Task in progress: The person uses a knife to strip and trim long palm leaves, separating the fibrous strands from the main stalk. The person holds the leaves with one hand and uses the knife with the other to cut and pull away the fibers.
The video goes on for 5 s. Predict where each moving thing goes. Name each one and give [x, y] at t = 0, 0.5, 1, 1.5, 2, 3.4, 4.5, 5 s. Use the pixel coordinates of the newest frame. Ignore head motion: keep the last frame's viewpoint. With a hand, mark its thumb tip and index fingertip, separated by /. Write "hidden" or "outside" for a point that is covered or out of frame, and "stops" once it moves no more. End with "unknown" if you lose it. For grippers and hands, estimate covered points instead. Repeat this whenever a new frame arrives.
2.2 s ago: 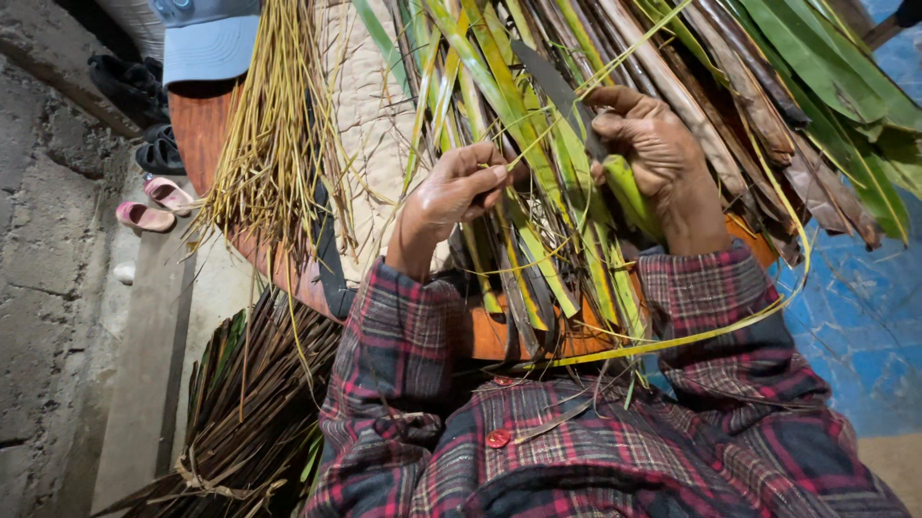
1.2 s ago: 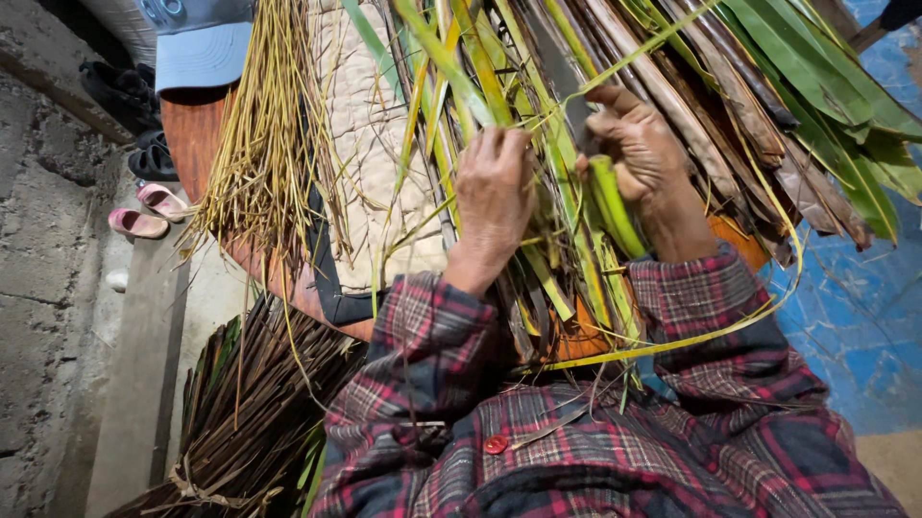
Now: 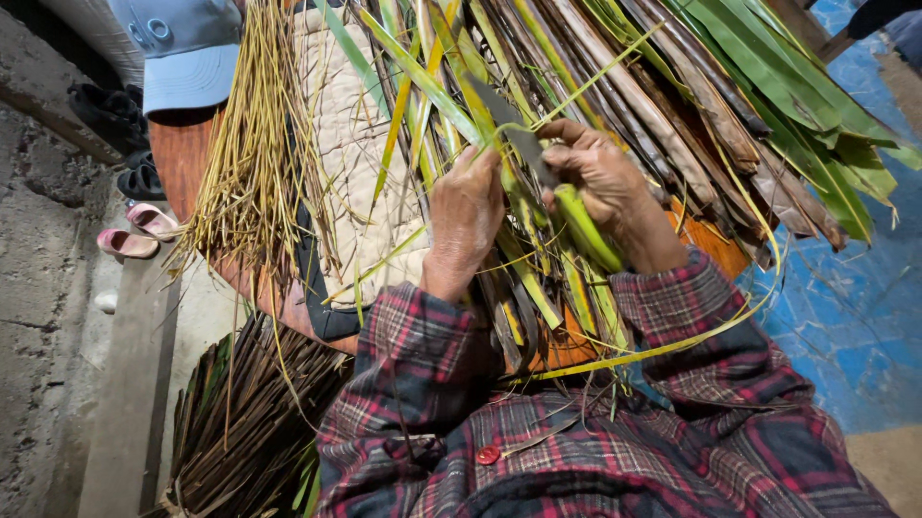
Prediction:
left hand: [491, 164]/[499, 169] [480, 172]/[489, 181] [477, 176]/[483, 180] [476, 241]/[489, 246] [474, 237]/[479, 238] [465, 215]/[471, 209] [448, 199]/[452, 198] [480, 206]/[483, 202]
right hand: [545, 152]/[539, 130] [571, 138]/[566, 117] [576, 134]/[575, 110] [571, 136]/[562, 120] [573, 127]/[565, 110] [560, 148]/[546, 121] [535, 207]/[512, 180] [523, 178]/[508, 164]

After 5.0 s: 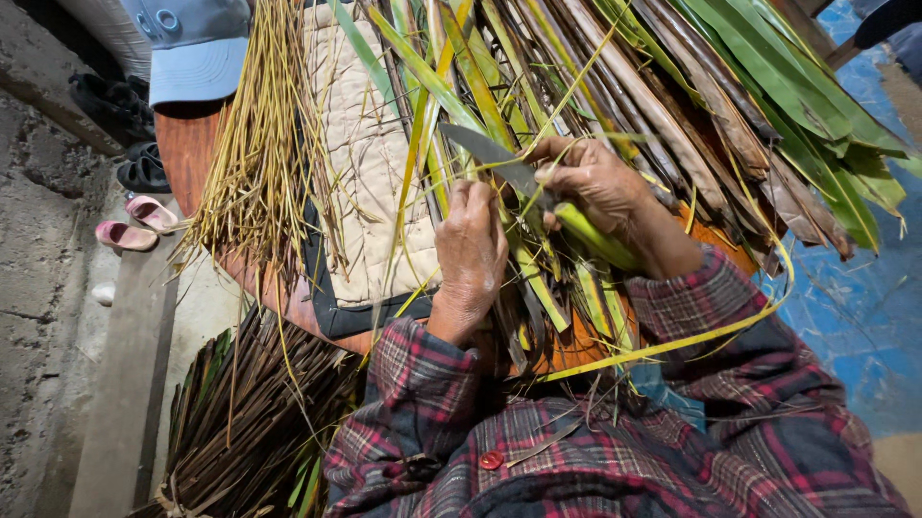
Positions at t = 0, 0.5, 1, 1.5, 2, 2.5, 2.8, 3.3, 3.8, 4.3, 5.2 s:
left hand: [491, 204]/[494, 200] [495, 212]/[502, 216] [492, 215]/[493, 224] [489, 210]/[490, 216] [483, 212]/[484, 216] [483, 210]/[486, 213] [486, 209]/[485, 216] [490, 202]/[485, 211] [485, 205]/[486, 210] [440, 227]/[427, 208] [453, 276]/[491, 203]
right hand: [535, 178]/[521, 163] [569, 136]/[561, 120] [603, 98]/[598, 83] [616, 85]/[611, 66] [525, 195]/[510, 179] [584, 131]/[577, 113] [600, 121]/[590, 103] [636, 97]/[630, 72] [585, 143]/[577, 121] [651, 98]/[637, 82] [555, 128]/[553, 117]

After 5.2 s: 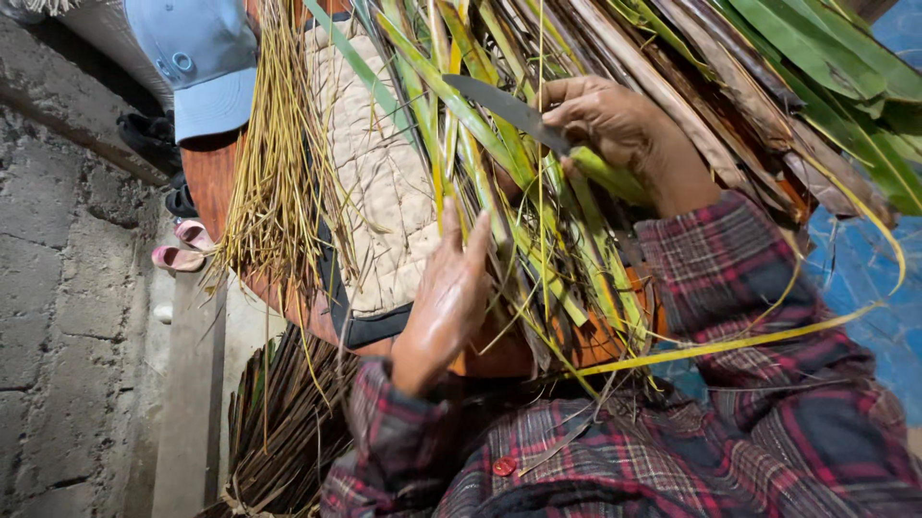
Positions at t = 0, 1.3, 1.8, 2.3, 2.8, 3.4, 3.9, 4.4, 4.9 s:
left hand: [455, 280]/[484, 205] [529, 202]/[523, 200] [513, 182]/[521, 196] [498, 182]/[505, 194] [494, 175]/[494, 184] [474, 183]/[475, 194] [493, 172]/[499, 176] [490, 188]/[493, 193] [459, 221]/[454, 234]
right hand: [547, 122]/[544, 111] [547, 119]/[544, 110] [548, 118]/[552, 107] [530, 141]/[516, 129] [515, 170]/[503, 152] [548, 126]/[537, 109] [519, 173]/[503, 135] [538, 128]/[523, 113] [547, 117]/[540, 98]

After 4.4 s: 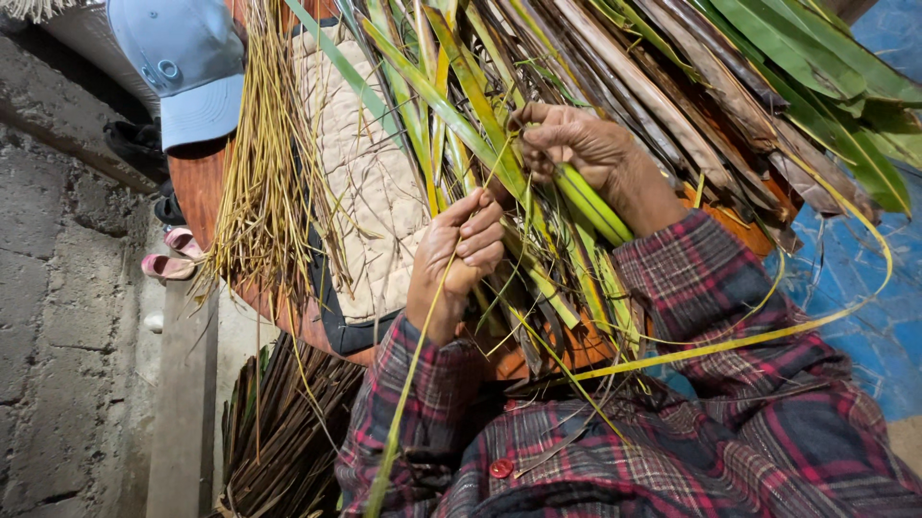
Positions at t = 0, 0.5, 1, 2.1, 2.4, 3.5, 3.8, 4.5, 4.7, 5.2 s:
left hand: [480, 194]/[482, 199] [449, 227]/[444, 240] [466, 195]/[471, 204] [478, 199]/[476, 219] [475, 194]/[480, 209] [478, 191]/[487, 203] [479, 193]/[492, 204] stops
right hand: [525, 134]/[510, 119] [534, 123]/[527, 104] [486, 199]/[474, 168] [525, 158]/[509, 119] [491, 199]/[477, 172] [491, 181]/[475, 177] [500, 171]/[488, 160] [488, 182]/[477, 178] [491, 177]/[485, 175] [529, 136]/[523, 131]

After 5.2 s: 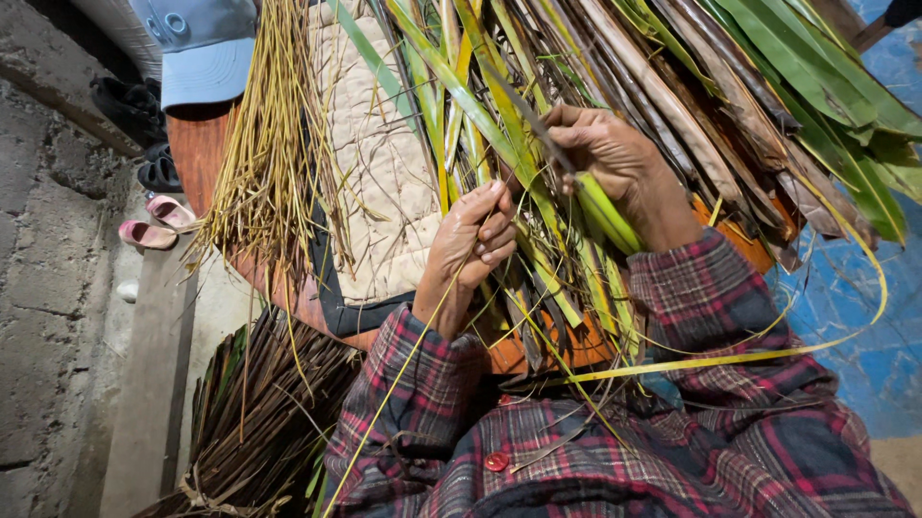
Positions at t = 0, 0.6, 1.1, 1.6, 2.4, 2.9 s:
right hand: [551, 131]/[545, 125] [586, 106]/[577, 96] [513, 168]/[511, 160] [572, 115]/[565, 104] [539, 147]/[532, 139] [538, 152]/[523, 139]

